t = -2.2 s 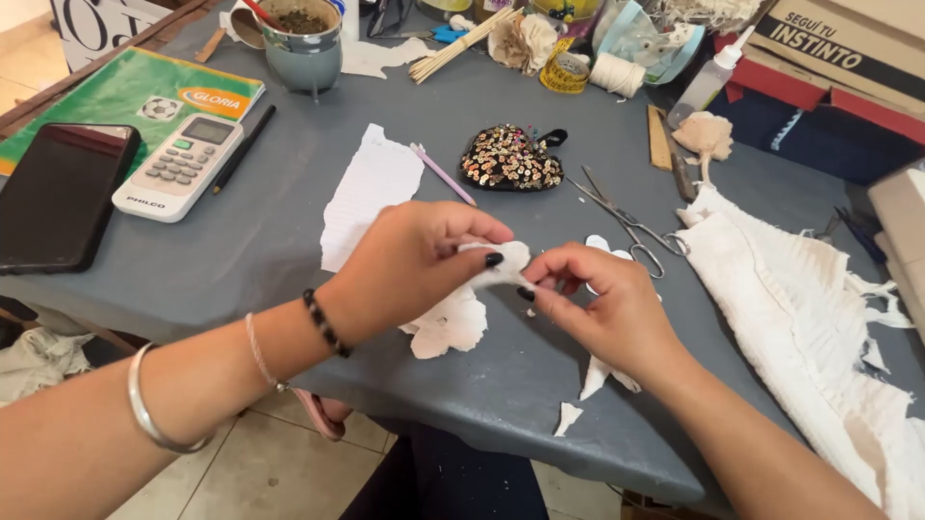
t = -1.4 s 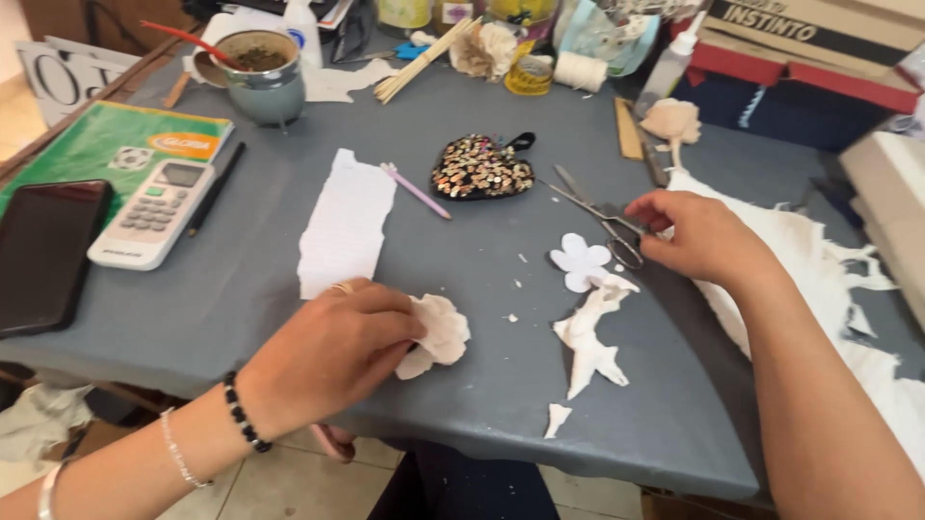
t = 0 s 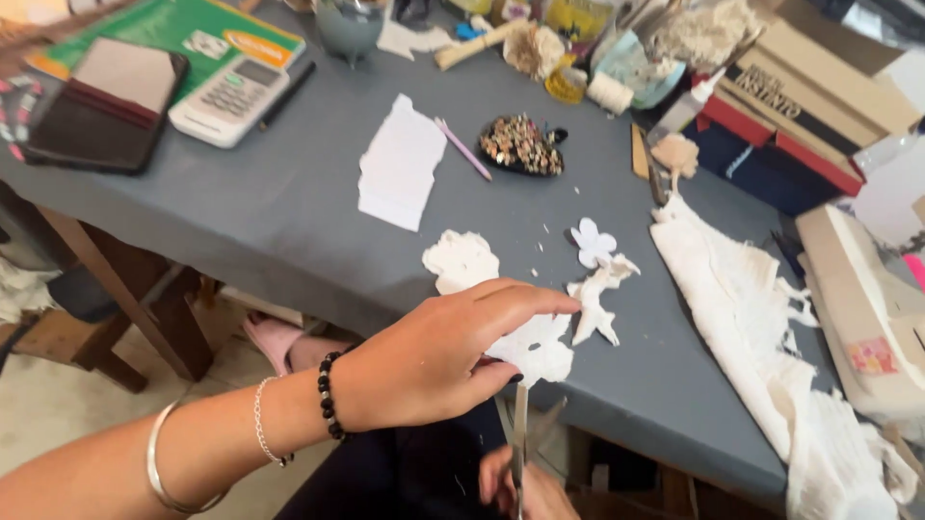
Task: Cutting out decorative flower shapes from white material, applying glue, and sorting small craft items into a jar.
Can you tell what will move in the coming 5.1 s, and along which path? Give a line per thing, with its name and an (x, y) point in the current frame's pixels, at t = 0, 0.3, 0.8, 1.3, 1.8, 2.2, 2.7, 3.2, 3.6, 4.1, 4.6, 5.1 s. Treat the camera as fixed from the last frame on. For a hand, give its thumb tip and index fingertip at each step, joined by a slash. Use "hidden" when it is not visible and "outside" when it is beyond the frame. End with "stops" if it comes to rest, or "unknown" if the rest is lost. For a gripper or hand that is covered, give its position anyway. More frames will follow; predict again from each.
metal scissors: (520, 448) (514, 432) (507, 428) (507, 430) (511, 429) (498, 455) (503, 444) (506, 436) (505, 427) (504, 427) (505, 445) (495, 427)
white fabric flower: (532, 347) (521, 371) (513, 365) (516, 367) (524, 368) (508, 338) (497, 374) (505, 379) (499, 378) (500, 374) (483, 331) (498, 367)
left hand: (496, 361)/(571, 311) (477, 382)/(571, 301) (471, 373)/(565, 288) (470, 379)/(566, 286) (504, 398)/(549, 291) (496, 333)/(515, 339) (483, 361)/(508, 339) (502, 372)/(505, 334) (496, 400)/(486, 350) (491, 385)/(485, 349) (457, 340)/(486, 327) (478, 376)/(513, 317)
right hand: (507, 459)/(488, 493) (513, 501)/(489, 486) (504, 496)/(486, 486) (499, 493)/(489, 491) (501, 497)/(492, 490) (482, 511)/(470, 496) (503, 507)/(473, 491) (503, 497)/(484, 492) (498, 493)/(486, 491) (494, 491)/(488, 493) (507, 506)/(481, 488) (494, 493)/(480, 488)

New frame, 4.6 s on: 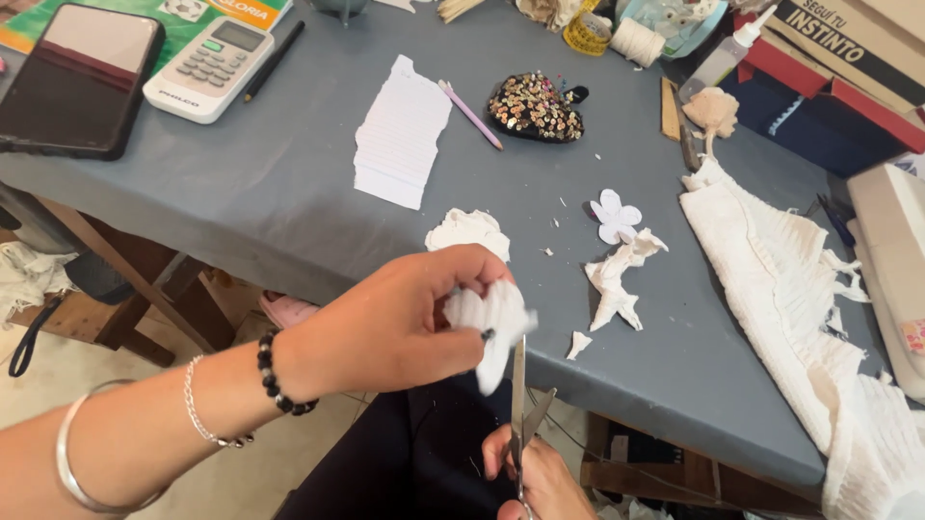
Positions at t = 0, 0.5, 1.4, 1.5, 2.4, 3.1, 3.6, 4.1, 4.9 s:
metal scissors: (517, 441) (507, 427) (513, 424) (513, 428) (511, 436) (505, 432) (504, 426) (501, 423) (495, 443)
white fabric flower: (490, 326) (509, 363) (515, 357) (516, 363) (523, 364) (500, 383) (496, 374) (495, 369) (504, 335)
left hand: (461, 337)/(494, 321) (487, 373)/(525, 308) (501, 385)/(496, 364) (500, 388)/(499, 372) (502, 382)/(497, 376) (478, 370)/(486, 365) (491, 351)/(482, 358) (479, 352)/(480, 359) (484, 314)/(492, 316)
right hand: (520, 505)/(495, 475) (505, 497)/(492, 480) (511, 494)/(495, 482) (512, 494)/(494, 480) (514, 500)/(483, 471) (509, 503)/(488, 485) (501, 496)/(490, 490) (491, 483)/(495, 487) (474, 485)/(481, 478)

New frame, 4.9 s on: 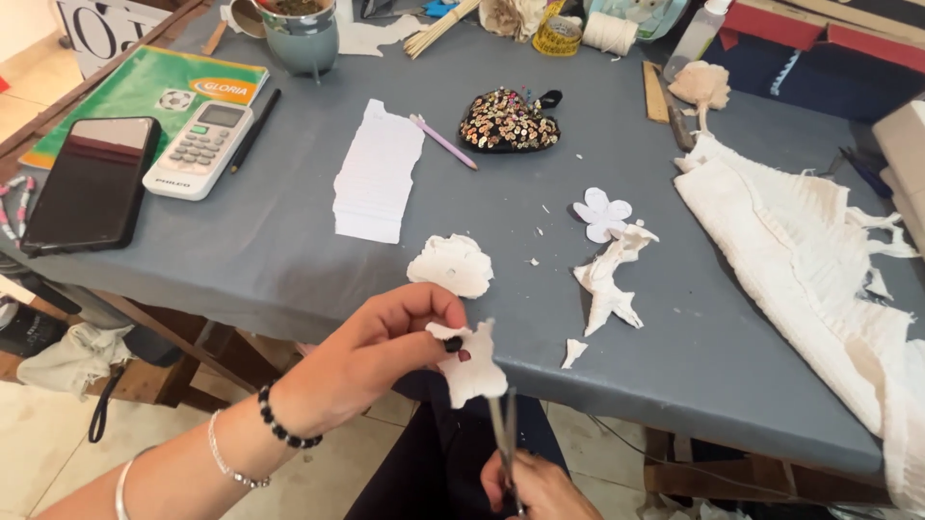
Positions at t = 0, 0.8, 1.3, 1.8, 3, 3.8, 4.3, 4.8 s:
metal scissors: (507, 462) (504, 443) (499, 440) (496, 445) (451, 421) (453, 424) hidden hidden
white fabric flower: (468, 358) (471, 377) (459, 390) (458, 393) (491, 200) (476, 202) stops
left hand: (449, 340)/(457, 340) (488, 355)/(491, 352) (481, 352)/(490, 364) (481, 355)/(492, 366) (491, 238)/(492, 207) (432, 208)/(444, 198) (439, 265)/(444, 255) (440, 234)/(451, 237)
right hand: (487, 508)/(500, 499) (498, 508)/(506, 510) (497, 516)/(507, 507) (495, 510)/(505, 512) (473, 419)/(463, 448) (476, 332)/(467, 355) unknown

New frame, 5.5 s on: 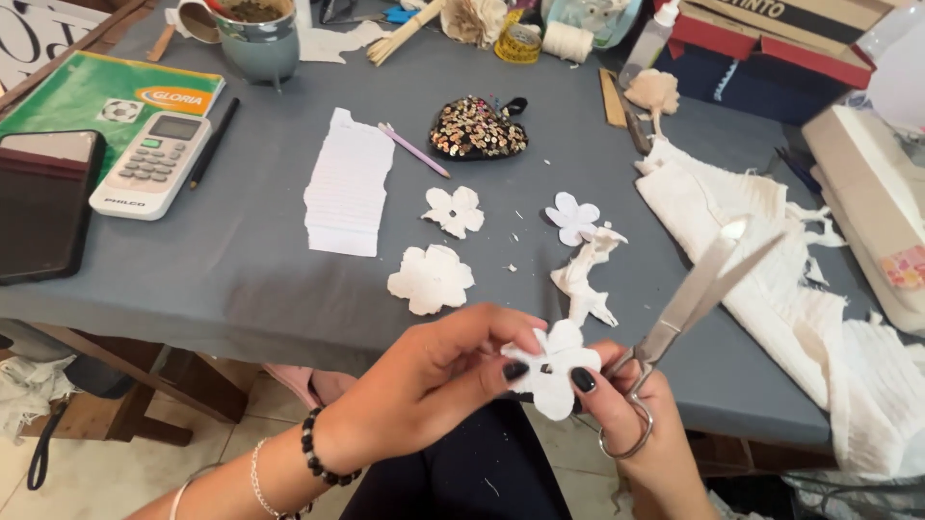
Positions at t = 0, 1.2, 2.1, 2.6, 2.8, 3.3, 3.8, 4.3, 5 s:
metal scissors: (661, 339) hidden (551, 414) (546, 431) (547, 433) (533, 438) (529, 434) (530, 427) (542, 458)
white fabric flower: (549, 368) (548, 333) (550, 349) (548, 345) (517, 332) (507, 391) (500, 381) (512, 372) (511, 376)
left hand: (513, 364)/(533, 360) (529, 353)/(552, 318) (532, 372)/(553, 343) (522, 365)/(544, 337) (491, 349)/(529, 316) (470, 393)/(515, 358) (470, 380)/(518, 346) (507, 392)/(488, 354) (497, 375)/(504, 385)

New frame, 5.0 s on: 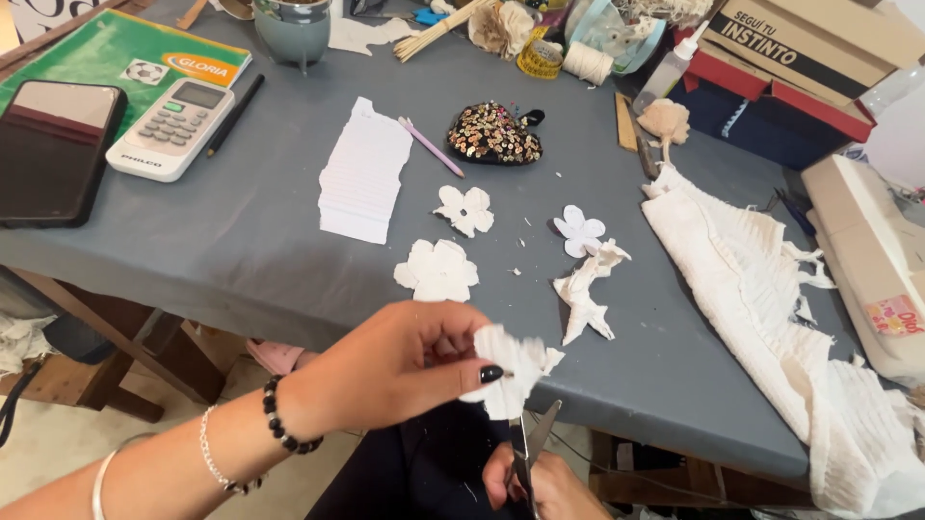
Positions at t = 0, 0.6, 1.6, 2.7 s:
metal scissors: (522, 465) (515, 439) (517, 454) (513, 439)
left hand: (493, 372)/(499, 382) (482, 368)/(483, 374) (490, 364)/(491, 380) (485, 409)/(469, 340)
right hand: (502, 504)/(502, 503) (521, 497)/(509, 492) (510, 490)/(500, 494) (518, 502)/(502, 494)

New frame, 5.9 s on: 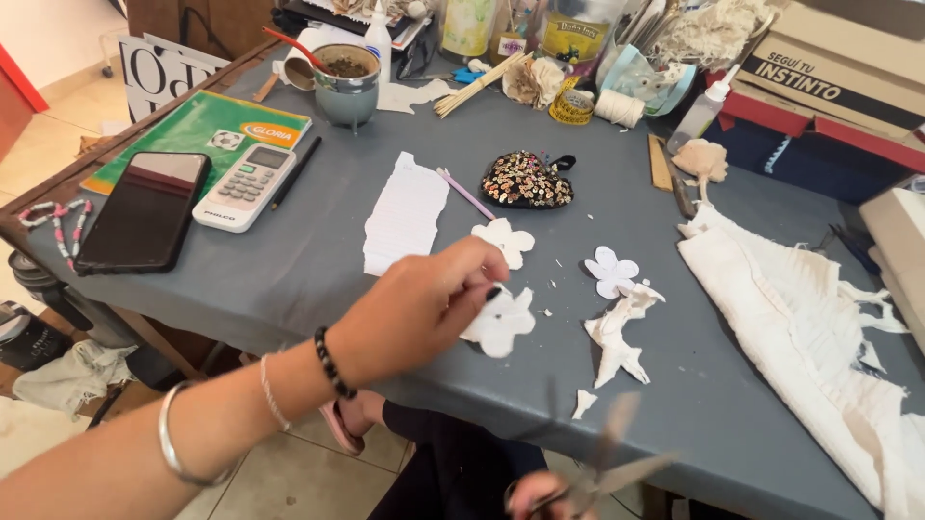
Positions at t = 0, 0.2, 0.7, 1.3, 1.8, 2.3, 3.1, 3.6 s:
metal scissors: (585, 491) (655, 469) (693, 502) outside (552, 507) (549, 499) (549, 505) (551, 509)
white fabric flower: (499, 318) (559, 404) (559, 497) (548, 420) (551, 435) (545, 428) (548, 439) (547, 437)
left hand: (477, 294)/(493, 288) (522, 378)/(534, 374) (536, 502)/(572, 491) (533, 450)/(559, 410) (520, 455)/(572, 422) (508, 449)/(566, 422) (510, 460)/(571, 432) (508, 460)/(570, 432)
right hand: (572, 497)/(527, 504) (580, 496)/(570, 442) (594, 510)/(597, 509) outside outside outside outside outside

